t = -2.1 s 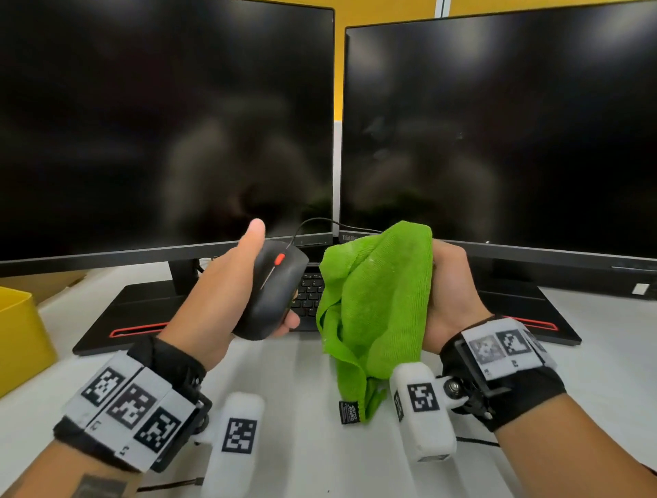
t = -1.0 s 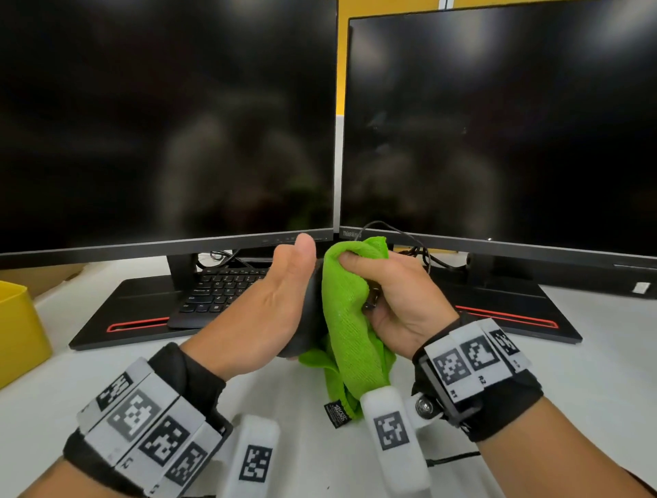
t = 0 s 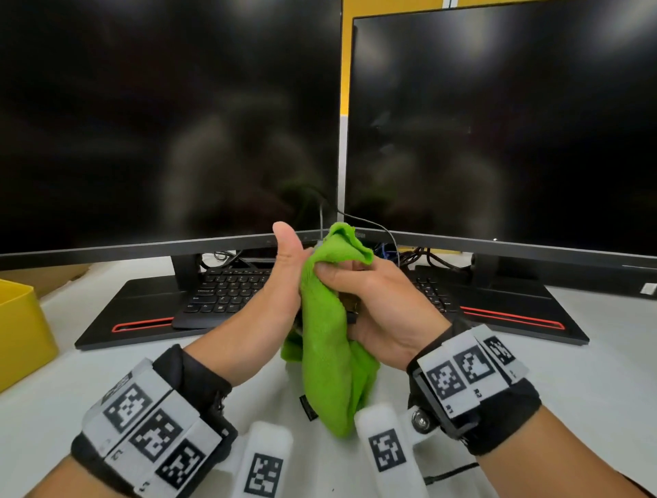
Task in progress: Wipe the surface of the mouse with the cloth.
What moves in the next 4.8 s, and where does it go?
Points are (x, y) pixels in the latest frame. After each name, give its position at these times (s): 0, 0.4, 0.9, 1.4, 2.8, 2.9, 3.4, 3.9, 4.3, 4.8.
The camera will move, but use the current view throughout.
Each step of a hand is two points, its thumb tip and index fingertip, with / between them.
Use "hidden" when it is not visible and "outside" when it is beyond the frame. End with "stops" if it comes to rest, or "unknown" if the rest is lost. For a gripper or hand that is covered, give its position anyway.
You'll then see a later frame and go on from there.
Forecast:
black wired mouse: (340, 291) (358, 282) (360, 281) (352, 288) (326, 304) (325, 301) (317, 291) (323, 284) (305, 269) (305, 267)
green microfiber cloth: (327, 327) (345, 331) (329, 323) (325, 323) (363, 314) (362, 315) (354, 313) (364, 310) (347, 310) (341, 315)
left hand: (305, 211)/(366, 266) (304, 241)/(315, 253) (301, 248)/(293, 280) (292, 228)/(272, 291) (346, 321)/(358, 280) (346, 322)/(357, 280) (340, 316)/(328, 284) (321, 316)/(323, 288) (310, 229)/(327, 247) (297, 221)/(341, 250)
right hand: (310, 271)/(306, 264) (371, 252)/(366, 253) (366, 247)/(347, 249) (363, 252)/(348, 256) (344, 265)/(354, 258) (351, 260)/(354, 255) (341, 262)/(334, 252) (356, 259)/(341, 253) (352, 256)/(341, 249) (340, 264)/(343, 243)

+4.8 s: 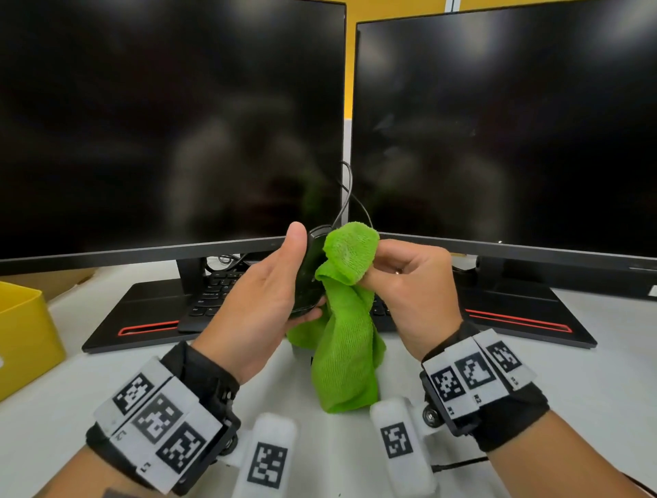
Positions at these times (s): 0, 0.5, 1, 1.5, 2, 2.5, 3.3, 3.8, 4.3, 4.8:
black wired mouse: (310, 270) (320, 267) (311, 269) (308, 276) (313, 270) (312, 281) (305, 299) (305, 276) (303, 265) (311, 265)
green microfiber cloth: (346, 318) (357, 310) (351, 313) (350, 311) (354, 313) (353, 316) (344, 317) (351, 315) (372, 293) (383, 295)
left hand: (302, 224)/(346, 253) (313, 226)/(351, 246) (301, 227)/(344, 235) (300, 224)/(339, 224) (308, 226)/(344, 233) (312, 234)/(343, 251) (310, 243)/(329, 251) (294, 231)/(333, 263) (272, 215)/(329, 262) (279, 215)/(338, 259)
right hand: (345, 267)/(348, 246) (349, 255)/(347, 235) (343, 257)/(341, 236) (342, 252)/(335, 236) (345, 253)/(339, 238) (345, 251)/(339, 241) (334, 260)/(325, 257) (348, 256)/(335, 246) (402, 255)/(360, 234) (408, 244)/(393, 253)

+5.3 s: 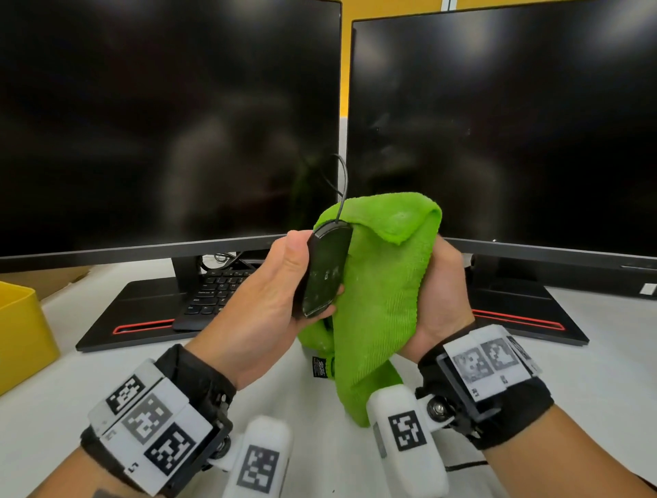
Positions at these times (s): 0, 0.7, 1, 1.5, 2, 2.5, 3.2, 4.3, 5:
black wired mouse: (324, 268) (324, 252) (322, 262) (325, 263) (328, 265) (330, 267) (331, 276) (332, 280) (324, 273)
green microfiber cloth: (375, 293) (336, 314) (336, 316) (343, 313) (343, 313) (344, 315) (345, 316) (350, 315) (347, 310)
left hand: (301, 239)/(334, 237) (311, 247)/(335, 234) (323, 253)/(341, 238) (312, 246)/(342, 232) (316, 252)/(346, 237) (320, 251)/(347, 236) (326, 254)/(351, 242) (317, 253)/(353, 244) (303, 250)/(340, 238)
right hand: (401, 215)/(359, 228) (334, 247)/(315, 238) (330, 246)/(323, 238) (337, 252)/(323, 235) (338, 254)/(324, 236) (342, 255)/(321, 231) (338, 251)/(321, 235) (362, 245)/(330, 239) (358, 243)/(339, 239)

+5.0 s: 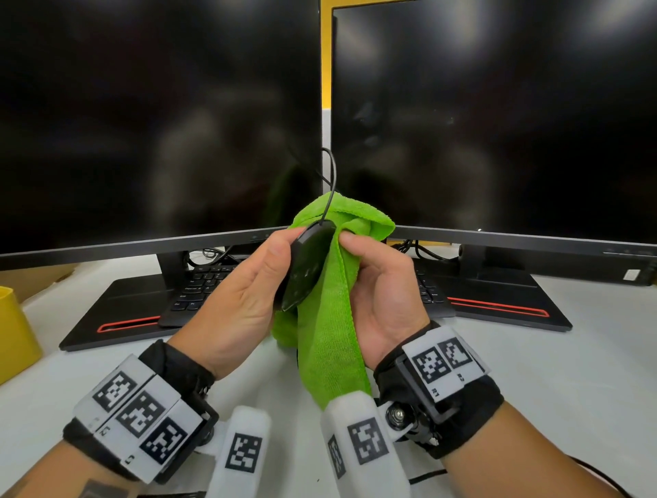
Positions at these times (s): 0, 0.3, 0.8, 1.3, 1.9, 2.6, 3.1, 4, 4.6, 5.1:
black wired mouse: (306, 265) (308, 270) (311, 269) (314, 273) (317, 274) (315, 273) (321, 278) (318, 278) (305, 256) (299, 257)
left hand: (283, 242)/(323, 229) (293, 247)/(333, 234) (297, 237)/(332, 231) (304, 244)/(339, 239) (302, 247)/(342, 238) (301, 248)/(340, 238) (307, 248)/(343, 243) (307, 247)/(343, 242) (307, 253)/(327, 228) (322, 263)/(316, 230)
right hand: (340, 234)/(319, 230) (334, 237)/(315, 231) (336, 240)/(313, 229) (345, 242)/(320, 230) (345, 241)/(314, 228) (343, 244)/(322, 231) (351, 245)/(312, 226) (352, 247)/(317, 222) (361, 239)/(323, 229) (361, 237)/(321, 228)

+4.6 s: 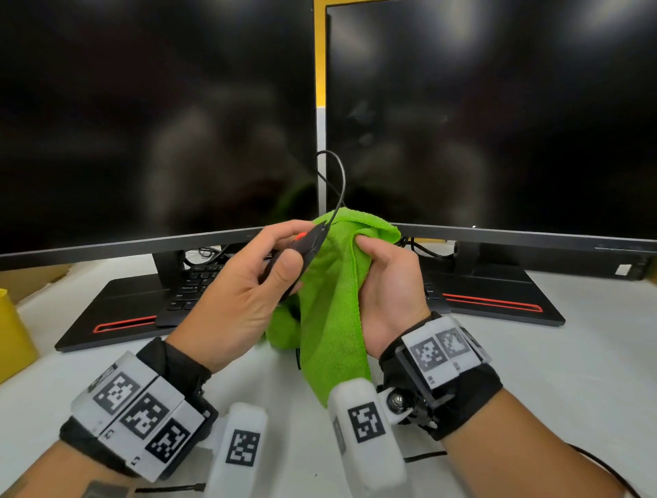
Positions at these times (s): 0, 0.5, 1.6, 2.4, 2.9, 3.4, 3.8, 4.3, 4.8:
black wired mouse: (300, 254) (294, 255) (300, 270) (307, 307) (233, 279) (218, 258) (233, 264) (190, 216) (230, 226)
green microfiber cloth: (333, 300) (329, 301) (334, 300) (394, 281) (399, 280) (403, 279) (403, 289) (376, 291) (331, 295)
left hand: (302, 251)/(322, 226) (317, 261)/(311, 228) (323, 269)/(304, 250) (324, 306)/(328, 287) (229, 248)/(265, 240) (190, 215)/(253, 232) (215, 215)/(263, 239) (140, 178)/(205, 192) (189, 187)/(242, 199)
right hand: (356, 236)/(318, 227) (356, 234)/(316, 226) (345, 225)/(336, 217) (431, 220)/(423, 238) unknown

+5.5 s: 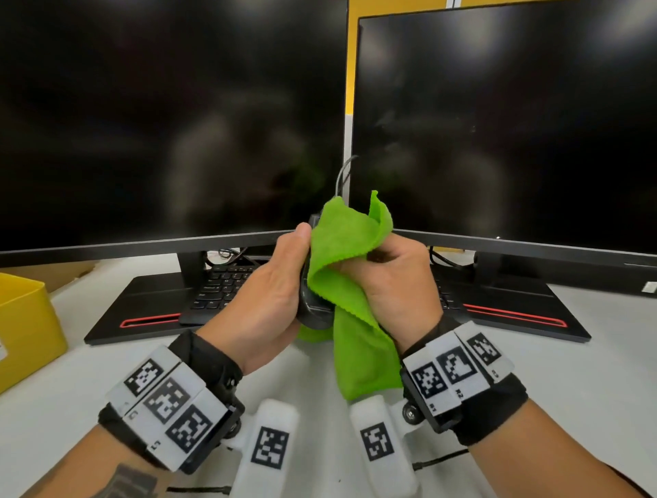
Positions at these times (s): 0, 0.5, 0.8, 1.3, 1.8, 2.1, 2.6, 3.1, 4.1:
black wired mouse: (308, 277) (307, 300) (331, 300) (311, 277) (291, 254) (295, 255) (298, 262) (300, 254) (313, 280)
green microfiber cloth: (349, 295) (339, 303) (367, 301) (316, 303) (322, 316) (324, 326) (331, 328) (332, 335) (368, 329)
left hand: (307, 231)/(335, 242) (308, 236)/(343, 255) (323, 248)/(360, 267) (299, 247)/(330, 259) (291, 227)/(324, 249) (288, 218)/(315, 249) (279, 223)/(315, 249) (274, 217)/(309, 244) (295, 232)/(342, 266)
right hand: (323, 259)/(331, 236) (315, 281)/(337, 222) (341, 244)/(347, 232) (298, 271)/(290, 257) (315, 294)/(316, 268) (310, 291)/(306, 282) (322, 293)/(304, 286) (308, 292)/(324, 312) (340, 285)/(362, 277)

